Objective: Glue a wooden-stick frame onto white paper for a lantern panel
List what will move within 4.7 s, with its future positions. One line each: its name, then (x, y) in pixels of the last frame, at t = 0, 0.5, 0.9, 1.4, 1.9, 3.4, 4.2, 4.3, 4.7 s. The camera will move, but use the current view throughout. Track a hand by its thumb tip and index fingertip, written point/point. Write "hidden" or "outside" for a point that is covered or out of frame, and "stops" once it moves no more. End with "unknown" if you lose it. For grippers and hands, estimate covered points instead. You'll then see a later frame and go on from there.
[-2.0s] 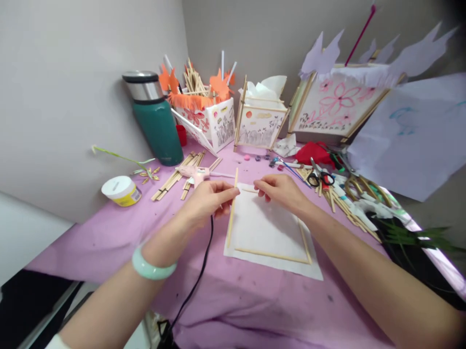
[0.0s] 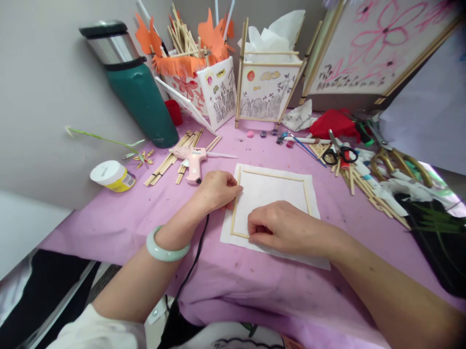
left hand: (241, 190)/(238, 193) (240, 189)/(239, 190) (240, 189)/(240, 188) (240, 189)/(239, 184) (239, 190)/(242, 182) (228, 187)/(233, 189) (229, 187)/(234, 189) (231, 186)/(234, 188) (236, 185)/(234, 190)
right hand: (258, 233)/(257, 243) (264, 172)/(260, 173) (262, 169)/(258, 172) (262, 171)/(258, 174) (262, 170)/(258, 173) (234, 189)/(243, 198) (244, 189)/(249, 197) (254, 184)/(256, 191) (292, 185)/(290, 188)

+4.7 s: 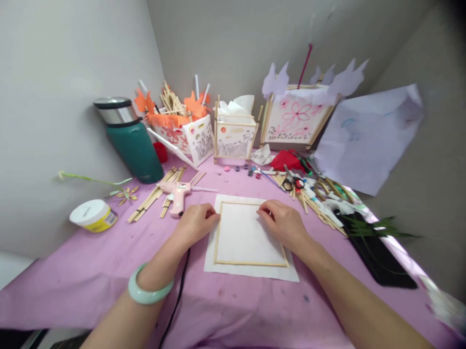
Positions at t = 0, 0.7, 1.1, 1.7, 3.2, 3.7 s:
green leaf sprig: (370, 229) (370, 229) (370, 229) (365, 222) (224, 166) (236, 173)
left hand: (217, 215)/(215, 219) (217, 211)/(213, 218) (224, 212)/(218, 222) (227, 219)/(226, 228) (216, 181)/(217, 180) (226, 187)/(231, 188)
right hand: (261, 211)/(260, 214) (417, 253)/(408, 249) (383, 224)/(376, 229) (389, 218)/(381, 222) (311, 195)/(307, 196) (248, 203)/(245, 200)

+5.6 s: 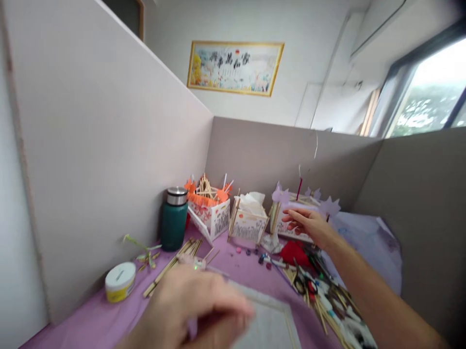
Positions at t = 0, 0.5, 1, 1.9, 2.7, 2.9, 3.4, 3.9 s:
right hand: (286, 212)/(283, 213) (276, 308)/(271, 312) (258, 296)/(253, 294) (253, 296)/(250, 300) outside outside outside outside

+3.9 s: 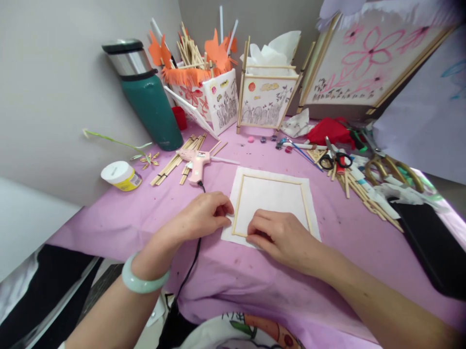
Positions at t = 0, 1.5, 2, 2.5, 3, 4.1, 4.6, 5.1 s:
left hand: (227, 220)/(231, 216) (227, 230)/(232, 228) (227, 229)/(232, 228) (228, 228)/(231, 228) (227, 232)/(232, 228) (228, 230)/(232, 224) (229, 224)/(232, 223) (232, 218)/(234, 222)
right hand: (251, 234)/(253, 237) (257, 236)/(259, 238) (255, 234)/(259, 238) (256, 234)/(260, 238) (255, 234)/(259, 237) (249, 233)/(250, 236) (249, 232)/(250, 237) (254, 230)/(254, 227)

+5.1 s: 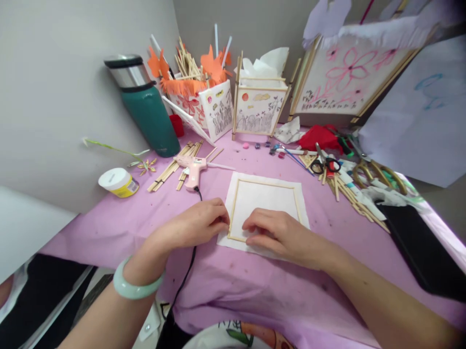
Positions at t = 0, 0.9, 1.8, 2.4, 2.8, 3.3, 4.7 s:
left hand: (227, 223)/(230, 227) (235, 200)/(236, 199) (234, 199)/(235, 199) (234, 200)/(236, 200) (235, 199)/(238, 195) (234, 197)/(237, 190) (224, 252)/(231, 248)
right hand: (249, 234)/(248, 232) (259, 179)/(256, 182) (258, 180)/(258, 186) (259, 180)/(258, 185) (279, 182)/(275, 179) (318, 264)/(308, 261) (240, 216)/(241, 223)

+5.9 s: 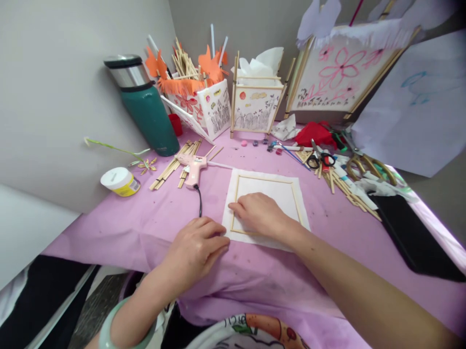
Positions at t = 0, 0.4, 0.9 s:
left hand: (226, 242)/(232, 243) (232, 212)/(242, 203) (234, 204)/(242, 196)
right hand: (235, 203)/(242, 215) (300, 198)/(295, 197) (302, 204)/(296, 200)

